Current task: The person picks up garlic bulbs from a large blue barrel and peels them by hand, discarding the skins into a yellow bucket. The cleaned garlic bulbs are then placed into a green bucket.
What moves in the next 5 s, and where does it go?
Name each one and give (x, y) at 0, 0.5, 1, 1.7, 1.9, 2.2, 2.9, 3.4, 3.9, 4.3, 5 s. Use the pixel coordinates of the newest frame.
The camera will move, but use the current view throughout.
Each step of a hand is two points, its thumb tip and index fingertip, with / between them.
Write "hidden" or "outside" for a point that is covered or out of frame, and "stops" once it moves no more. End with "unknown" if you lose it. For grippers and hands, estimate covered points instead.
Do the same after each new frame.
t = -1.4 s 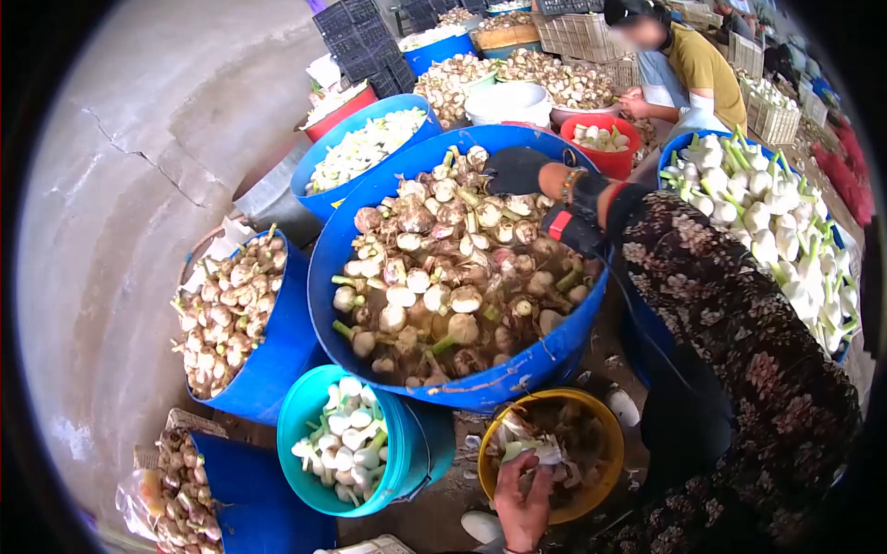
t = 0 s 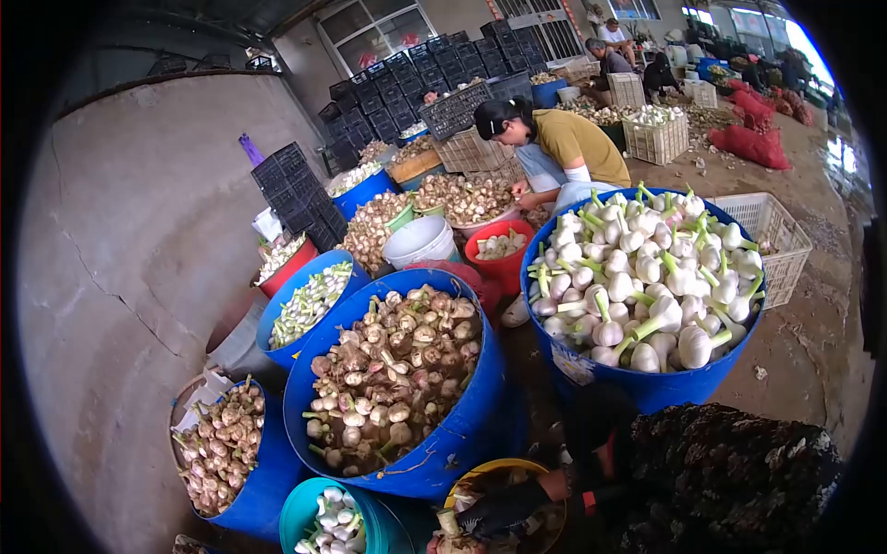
garlic bulb with pale green stem: (456, 542) hidden hidden (483, 527) (477, 535) (472, 530) outside (479, 548) (467, 549) outside outside

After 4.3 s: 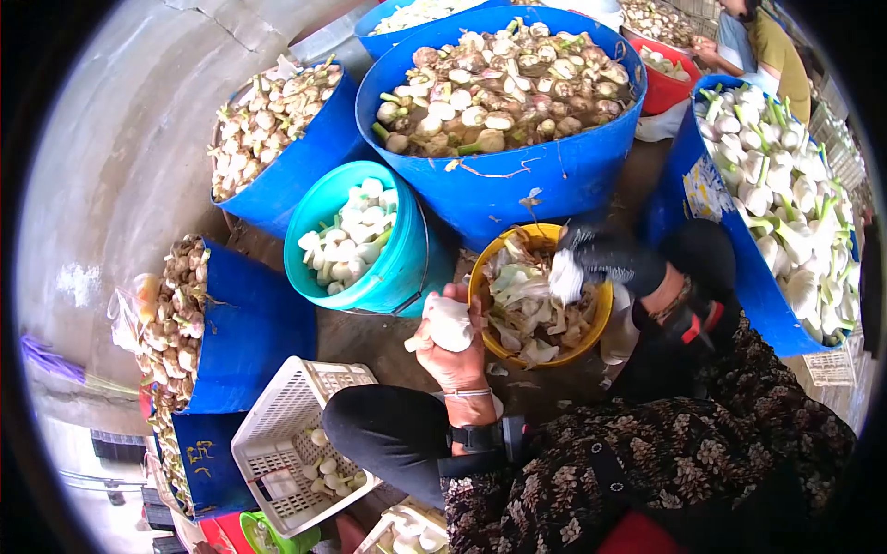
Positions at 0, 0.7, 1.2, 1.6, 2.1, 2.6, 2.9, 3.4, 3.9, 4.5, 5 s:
garlic bulb with pale green stem: (449, 324) (493, 317) (460, 336) (369, 368) hidden hidden hidden hidden hidden hidden hidden
brownish garlic bulb with stem: hidden hidden hidden hidden hidden (504, 254) (501, 309) (497, 317) (490, 353) (520, 331) (515, 313)
left hand: (426, 322)/(436, 294) (462, 301)/(480, 291) (429, 324)/(450, 312) (334, 360)/(344, 348) (325, 345)/(314, 335) (528, 272)/(481, 234) (515, 314)/(487, 289) (517, 324)/(480, 298) (453, 339)/(506, 334) (487, 320)/(500, 304) (496, 325)/(512, 315)
right hand: (566, 272)/(548, 263) (518, 319)/(515, 303) (508, 319)/(500, 298) (515, 330)/(502, 325) (550, 130)/(542, 119) (507, 224)/(502, 208) (530, 292)/(504, 282) (528, 313)/(510, 307) (526, 310)/(505, 300) (529, 298)/(508, 283) (528, 276)/(521, 277)

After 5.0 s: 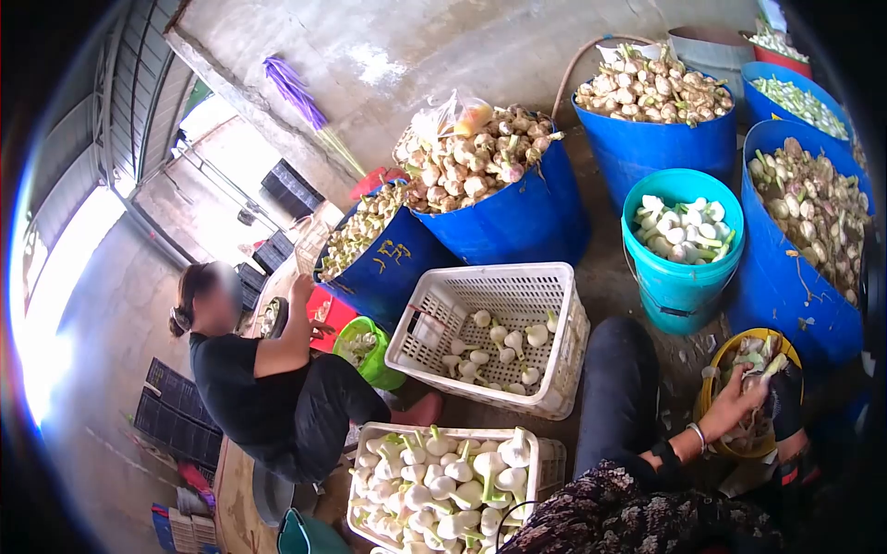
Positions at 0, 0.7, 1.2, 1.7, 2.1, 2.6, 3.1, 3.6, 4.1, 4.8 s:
brownish garlic bulb with stem: (754, 384) (750, 382) (757, 400) (755, 374) (755, 386) (750, 383) (725, 361) (697, 329) hidden hidden
left hand: (756, 376)/(757, 381) (757, 395)/(752, 363) (764, 411)/(769, 371) (756, 395)/(758, 347) (752, 400)/(762, 368) (747, 367)/(754, 365) (716, 344)/(740, 327) (693, 317)/(704, 313) (691, 291)/(691, 284) (780, 353)/(782, 326)
right hand: (772, 370)/(768, 367) (763, 376)/(759, 362) (795, 349)/(791, 342) (774, 380)/(775, 361) (771, 386)/(773, 382) (753, 407)/(758, 406) (772, 394)/(772, 380) (757, 376)/(763, 371) (845, 266)/(847, 260) (847, 256)/(849, 251)

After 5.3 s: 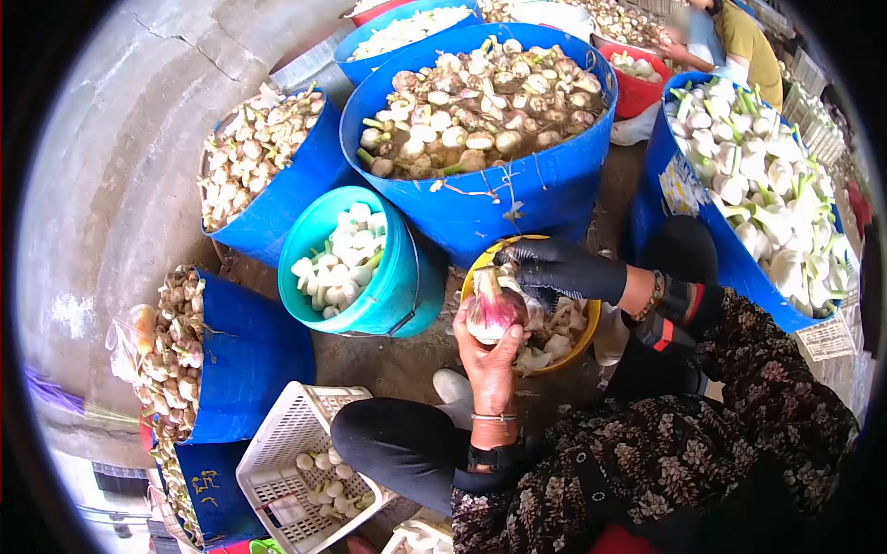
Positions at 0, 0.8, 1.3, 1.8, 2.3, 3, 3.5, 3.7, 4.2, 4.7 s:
large purple-streaked garlic bulb: (495, 313) (496, 313) (504, 318) (513, 323) (503, 320) (500, 332) (502, 330) (502, 321) (465, 349) (469, 340)
left hand: (519, 323)/(471, 294) (521, 323)/(472, 299) (510, 327)/(487, 303) (477, 322)/(519, 311) (525, 318)/(491, 295) (519, 349)/(488, 309) (484, 333)/(474, 305) (469, 324)/(472, 307) (433, 342)/(459, 317) (447, 337)/(457, 317)
right hand: (515, 278)/(499, 269) (523, 296)/(505, 287) (524, 300)/(507, 281) (523, 300)/(509, 291) (527, 295)/(516, 285) (527, 306)/(513, 291) (527, 306)/(523, 303) (531, 310)/(523, 308) (553, 319)/(536, 319) (502, 328)/(502, 311)

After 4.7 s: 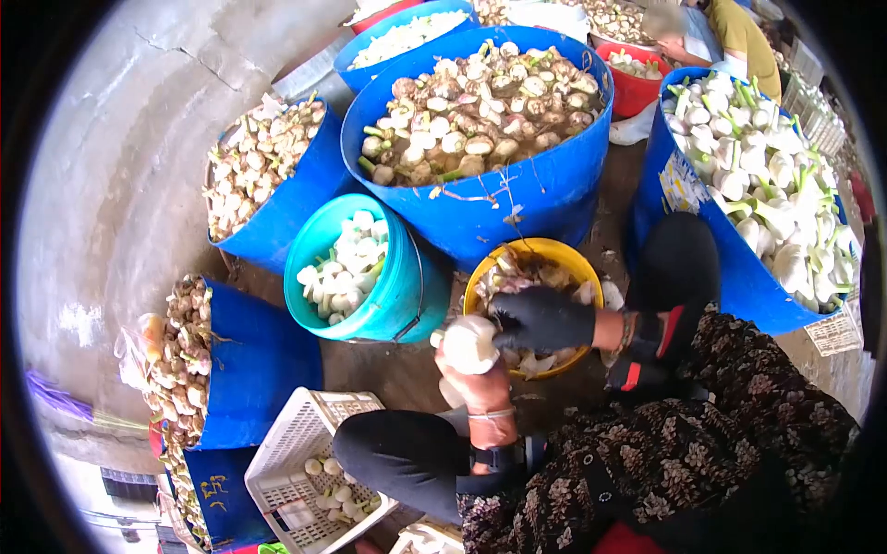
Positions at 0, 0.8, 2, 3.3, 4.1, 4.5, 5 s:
large pinkish garlic bulb: hidden hidden (493, 292) (482, 317) (491, 319) (510, 323) (506, 310)
left hand: (448, 342)/(459, 322) (384, 349)/(373, 338) (509, 306)/(467, 271) (482, 326)/(478, 300) (453, 324)/(497, 314) (484, 320)/(511, 324) (473, 302)/(507, 296)
right hand: (502, 332)/(501, 316) (497, 91)/(500, 89) (486, 256)/(472, 234) (517, 297)/(496, 289) (517, 283)/(504, 274) (526, 304)/(506, 290) (517, 289)/(513, 280)

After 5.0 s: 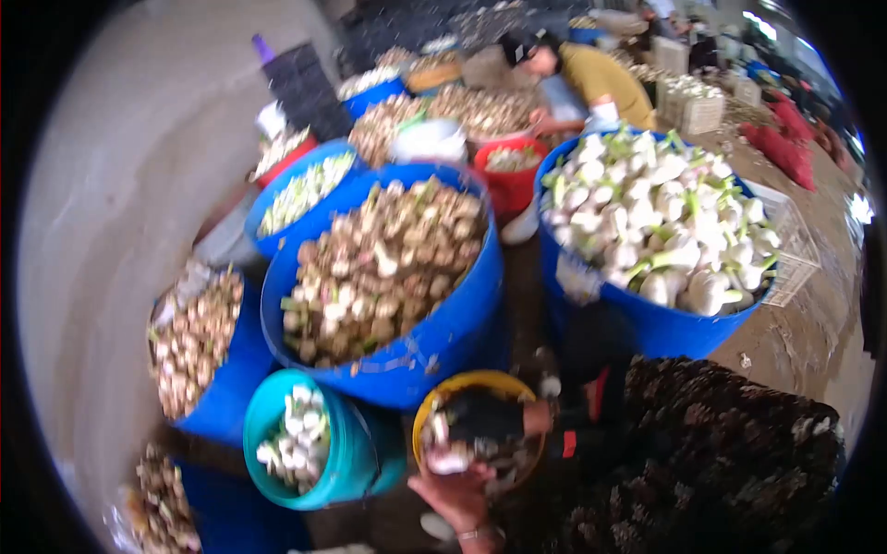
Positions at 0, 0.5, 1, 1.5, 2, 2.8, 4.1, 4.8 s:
large pinkish garlic bulb: (448, 456) (449, 460) (441, 476) (458, 485) (433, 472) (455, 490) (441, 477) (423, 492)
left hand: (415, 460)/(445, 443) (440, 475)/(444, 447) (452, 479)/(417, 458) (478, 488)/(435, 466) (459, 474)/(414, 459) (458, 507)/(431, 470) (428, 487)/(410, 461) (396, 494)/(410, 470)
right hand: (451, 435)/(446, 428) (455, 443)/(435, 434) (447, 413)/(433, 408) (441, 355)/(433, 360) (448, 459)/(431, 449) (448, 457)/(431, 446) (451, 468)/(430, 450) (449, 438)/(433, 435)

